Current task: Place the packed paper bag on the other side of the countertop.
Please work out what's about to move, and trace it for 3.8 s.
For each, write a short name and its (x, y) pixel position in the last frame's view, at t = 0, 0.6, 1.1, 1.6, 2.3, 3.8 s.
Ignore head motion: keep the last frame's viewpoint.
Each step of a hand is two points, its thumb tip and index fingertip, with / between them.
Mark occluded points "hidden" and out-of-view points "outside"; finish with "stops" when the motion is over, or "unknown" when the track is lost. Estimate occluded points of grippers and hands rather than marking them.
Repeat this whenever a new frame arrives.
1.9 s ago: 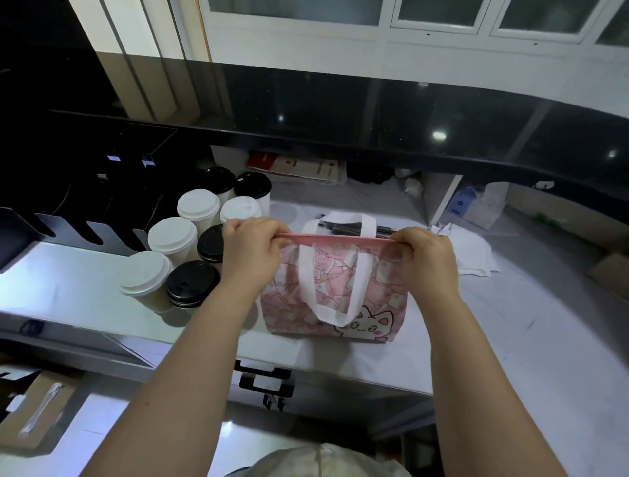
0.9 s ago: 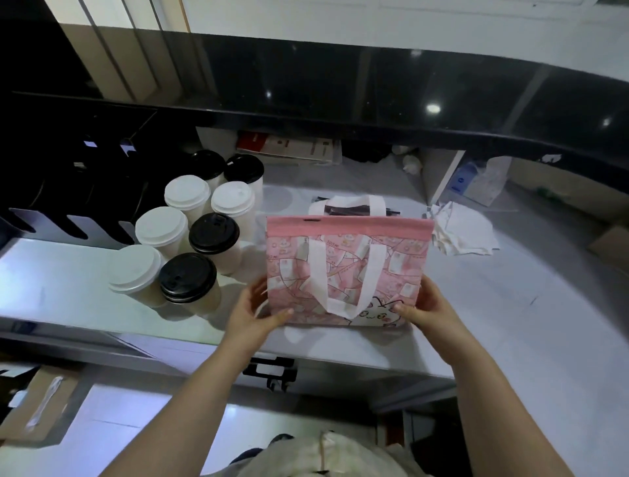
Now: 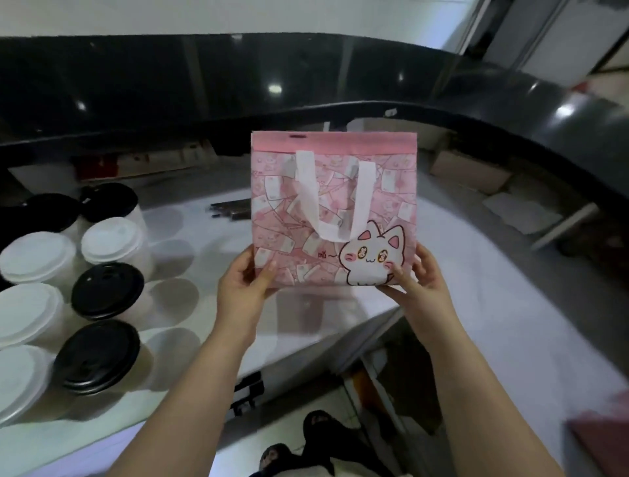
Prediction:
pink cat-print bag with closed top: (334, 208) (532, 74) outside outside outside outside
left hand: (276, 264)/(271, 242) (408, 141)/(410, 113) outside outside outside outside
right hand: (389, 264)/(399, 244) (624, 185)/outside outside unknown

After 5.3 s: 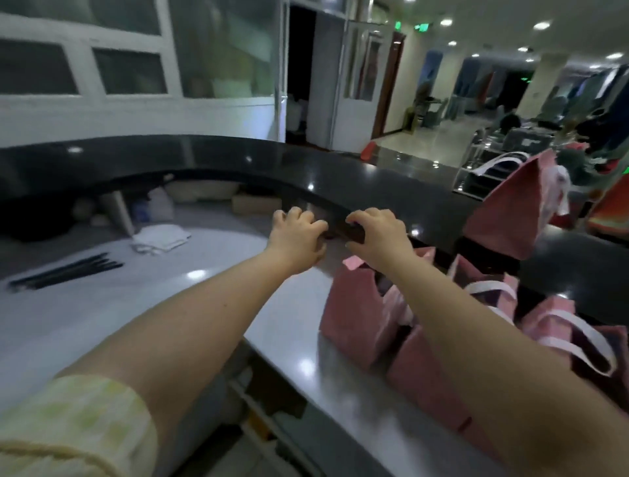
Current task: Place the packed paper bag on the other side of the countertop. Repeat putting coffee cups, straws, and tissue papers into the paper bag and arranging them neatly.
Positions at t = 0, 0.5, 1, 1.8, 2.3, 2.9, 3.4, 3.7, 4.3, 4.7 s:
pink cat-print bag with open top: (366, 310) (366, 310) (366, 310) (378, 304) (360, 291) (335, 292) (232, 285) (108, 302) (12, 272) (13, 274)
left hand: (325, 242)/(323, 226) (87, 265)/(85, 243) (177, 241)/(186, 217) (388, 309)/(387, 293) (335, 268)/(336, 267) (288, 292)/(284, 286) (168, 308)/(166, 301) (18, 339)/(12, 329) outside outside
right hand: (349, 241)/(347, 219) (142, 260)/(134, 232) (224, 247)/(222, 226) (411, 298)/(407, 281) (386, 285)/(382, 266) (375, 292)/(389, 277) (287, 276)/(288, 268) (174, 296)/(174, 278) (74, 272)/(75, 246) (70, 255)/(85, 232)

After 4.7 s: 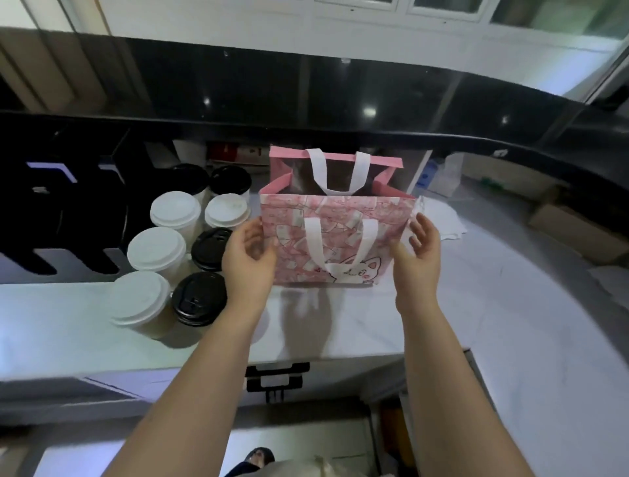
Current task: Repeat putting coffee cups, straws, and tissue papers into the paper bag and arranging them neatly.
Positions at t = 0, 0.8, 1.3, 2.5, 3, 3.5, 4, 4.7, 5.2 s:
brown coffee cup with black lid: (201, 303) (200, 307) (203, 310) (325, 150) (319, 176) (316, 223) hidden hidden hidden
left hand: (275, 240)/(264, 220) (116, 313)/(110, 293) (104, 339)/(98, 313) (293, 188)/(302, 139) (291, 214)/(299, 134) (288, 241)/(309, 149) (292, 246)/(303, 155) (292, 252)/(296, 158) (299, 219)/(290, 156)
right hand: (391, 238)/(414, 215) (200, 319)/(188, 273) (194, 326)/(183, 280) (320, 158)/(332, 107) (301, 186)/(321, 143) (314, 230)/(315, 188) (298, 252)/(298, 210) (291, 228)/(288, 204) (291, 220)/(290, 188)

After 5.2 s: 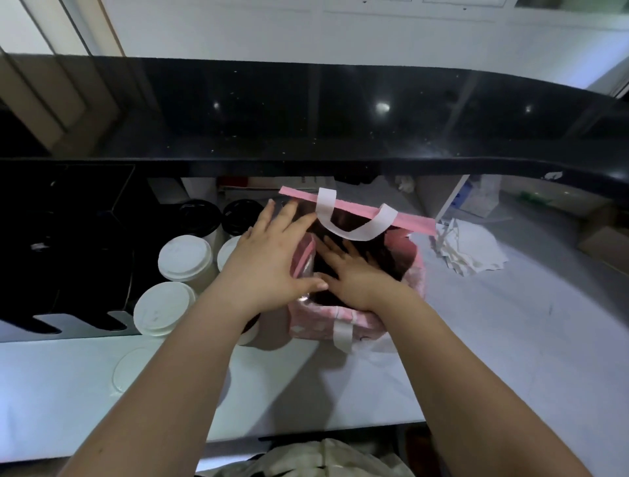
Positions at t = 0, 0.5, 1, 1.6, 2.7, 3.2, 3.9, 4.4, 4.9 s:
white coffee cup with black lid: (250, 329) (250, 329) (218, 327) (192, 321) (427, 221) (393, 261) (408, 267) (393, 271) (392, 279)
left hand: (327, 282)/(314, 205) (248, 257)/(245, 225) (156, 341)/(147, 308) (145, 327)/(122, 287) (369, 262)/(373, 195) (370, 297)/(370, 197) (378, 304)/(367, 202) (385, 306)/(371, 204) (387, 320)/(369, 211)
right hand: (314, 271)/(312, 232) (263, 253)/(249, 233) (222, 351)/(196, 300) (208, 338)/(165, 285) (423, 239)/(428, 172) (389, 278)/(378, 222) (409, 266)/(391, 225) (396, 284)/(385, 238) (368, 297)/(378, 248)

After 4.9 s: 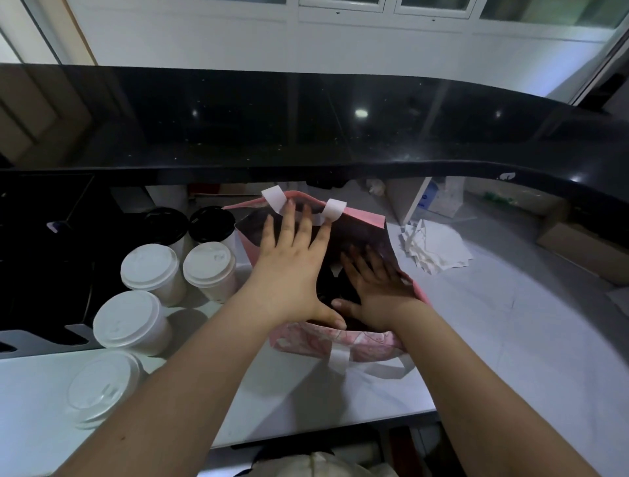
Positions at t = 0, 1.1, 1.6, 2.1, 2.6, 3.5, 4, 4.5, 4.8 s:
small bunch of wrapped black straws: hidden hidden hidden hidden hidden (353, 219) (381, 189) (344, 130) (349, 126)
left hand: (346, 319)/(327, 213) (348, 182)/(356, 169) (374, 175)/(383, 169) (362, 227)/(372, 222) (342, 230)/(349, 225) (336, 220)/(349, 208) (349, 197)/(368, 183) (316, 164)/(330, 147) (307, 244)/(311, 229)
right hand: (333, 298)/(343, 249) (382, 204)/(376, 183) (424, 186)/(416, 173) (396, 218)/(392, 209) (360, 236)/(352, 232) (377, 224)/(366, 218) (407, 195)/(405, 198) (384, 158)/(385, 163) (356, 176)/(356, 180)

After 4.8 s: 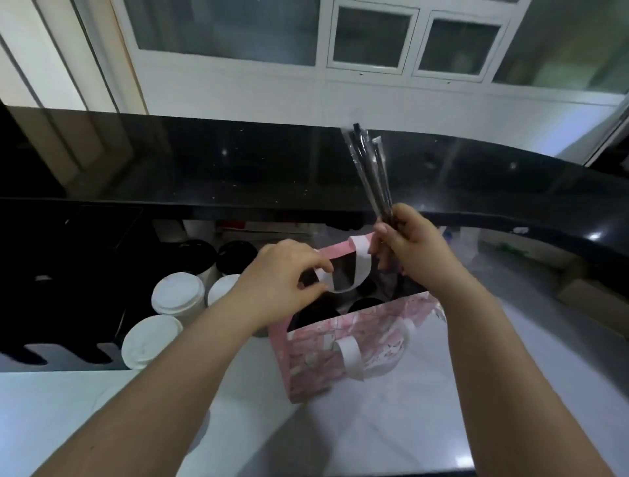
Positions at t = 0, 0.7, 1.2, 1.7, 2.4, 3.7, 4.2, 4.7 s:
small bunch of wrapped black straws: (371, 182) (330, 245) (331, 273) hidden hidden hidden hidden hidden
white tissue paper: hidden hidden hidden hidden hidden (469, 284) (468, 281) (482, 288)
left hand: (328, 284)/(332, 270) (323, 306)/(307, 228) (331, 311)/(317, 230) (327, 255)/(325, 219) (414, 272)/(416, 260) (442, 317)/(436, 293) (441, 312)/(438, 288) (460, 304)/(457, 278)
right hand: (376, 226)/(376, 229) (337, 278)/(340, 273) (363, 277)/(351, 253) (366, 283)/(358, 249) (438, 288)/(438, 262) (469, 315)/(465, 297) (462, 299)/(460, 303) (498, 285)/(496, 293)

